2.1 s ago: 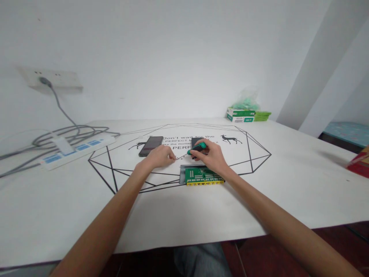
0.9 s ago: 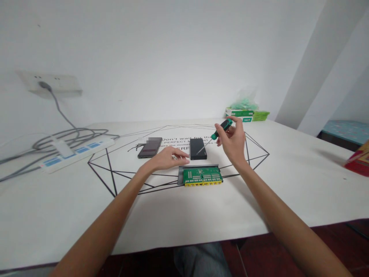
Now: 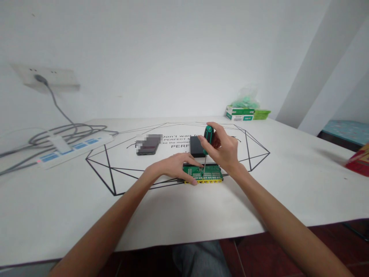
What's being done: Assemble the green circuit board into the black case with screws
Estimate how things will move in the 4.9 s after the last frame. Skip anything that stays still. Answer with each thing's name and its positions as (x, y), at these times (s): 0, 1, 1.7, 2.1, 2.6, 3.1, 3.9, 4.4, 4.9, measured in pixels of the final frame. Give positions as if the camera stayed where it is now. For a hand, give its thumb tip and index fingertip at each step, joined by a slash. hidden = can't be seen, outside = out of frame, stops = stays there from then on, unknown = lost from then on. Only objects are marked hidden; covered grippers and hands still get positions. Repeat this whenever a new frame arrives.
left hand: (197, 185)/(203, 169) (197, 186)/(202, 170) (197, 185)/(203, 170) (198, 186)/(202, 171) (196, 188)/(202, 172) (193, 184)/(201, 164) (187, 169)/(190, 168) (187, 170)/(190, 168) (191, 180)/(197, 166)
right hand: (201, 138)/(205, 127) (202, 142)/(199, 128) (199, 143)/(198, 126) (198, 144)/(198, 125) (199, 144)/(199, 125) (201, 144)/(200, 125) (198, 143)/(200, 128) (197, 144)/(198, 127) (201, 143)/(202, 125)

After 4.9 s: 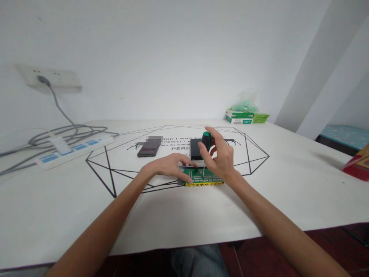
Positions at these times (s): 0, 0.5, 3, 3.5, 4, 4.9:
left hand: (192, 183)/(197, 169) (197, 189)/(203, 173) unknown

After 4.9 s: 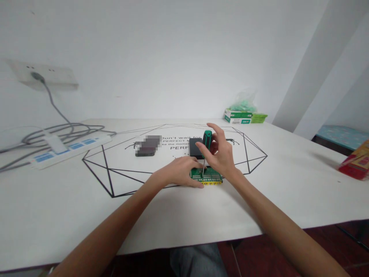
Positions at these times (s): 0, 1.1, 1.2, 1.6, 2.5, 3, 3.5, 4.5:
green and black screwdriver: (206, 147) (204, 147) (203, 147) (204, 148) (200, 148) (198, 151) (193, 154) (201, 146)
left hand: (203, 188)/(203, 173) (203, 187)/(205, 172) (203, 187)/(205, 172) (203, 188)/(205, 171) (171, 158)/(177, 156) (170, 158)/(178, 157) (170, 161)/(180, 163) (178, 162)/(177, 160)
right hand: (199, 144)/(204, 127) (196, 147)/(201, 131) (198, 146)/(201, 130) (199, 148)/(199, 131) (194, 149)/(203, 144) (193, 151)/(199, 147) (187, 156)/(192, 151) (196, 146)/(204, 142)

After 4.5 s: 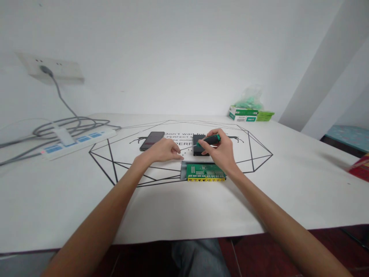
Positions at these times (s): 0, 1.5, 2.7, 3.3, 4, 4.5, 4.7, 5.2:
green and black screwdriver: (205, 142) (206, 141) (206, 142) (215, 138) (227, 138) (226, 139) stops
tiny dark screw: (183, 158) (182, 149) (183, 150) (193, 155) (218, 163) stops
left hand: (182, 157)/(181, 156) (181, 152)/(182, 152) (181, 152)/(183, 154) (182, 159)/(185, 153) (189, 166)/(188, 164) stops
right hand: (200, 141)/(208, 137) (201, 139)/(209, 136) (200, 142)/(208, 132) (212, 132)/(223, 120) (225, 132)/(228, 121) (222, 133)/(226, 122) (221, 133)/(225, 122) (221, 132)/(224, 119)

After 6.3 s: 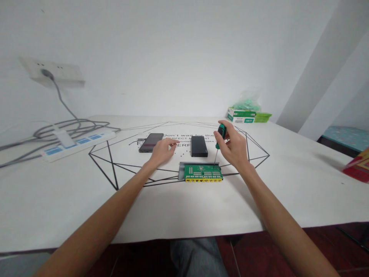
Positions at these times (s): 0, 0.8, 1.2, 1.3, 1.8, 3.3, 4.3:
left hand: (175, 146)/(180, 143) (175, 152)/(178, 151) (174, 149)/(177, 148) (173, 148)/(177, 146) (176, 150)/(179, 148) (176, 153)/(177, 154) (181, 154)/(180, 156)

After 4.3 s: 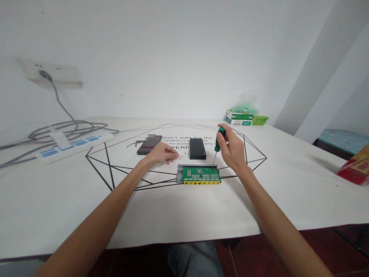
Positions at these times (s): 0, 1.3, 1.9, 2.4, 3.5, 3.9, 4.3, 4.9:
left hand: (180, 157)/(179, 158) (186, 151)/(174, 159) (189, 151)/(187, 160) (192, 152)/(188, 159) (192, 150)/(188, 154) (192, 150)/(188, 154) (192, 150)/(187, 155) (185, 144)/(180, 154)
right hand: (219, 136)/(217, 126) (214, 138)/(217, 123) (216, 137)/(217, 124) (215, 137)/(216, 125) (211, 139)/(215, 125) (213, 138)/(215, 124) (218, 137)/(215, 123) (216, 137)/(216, 124)

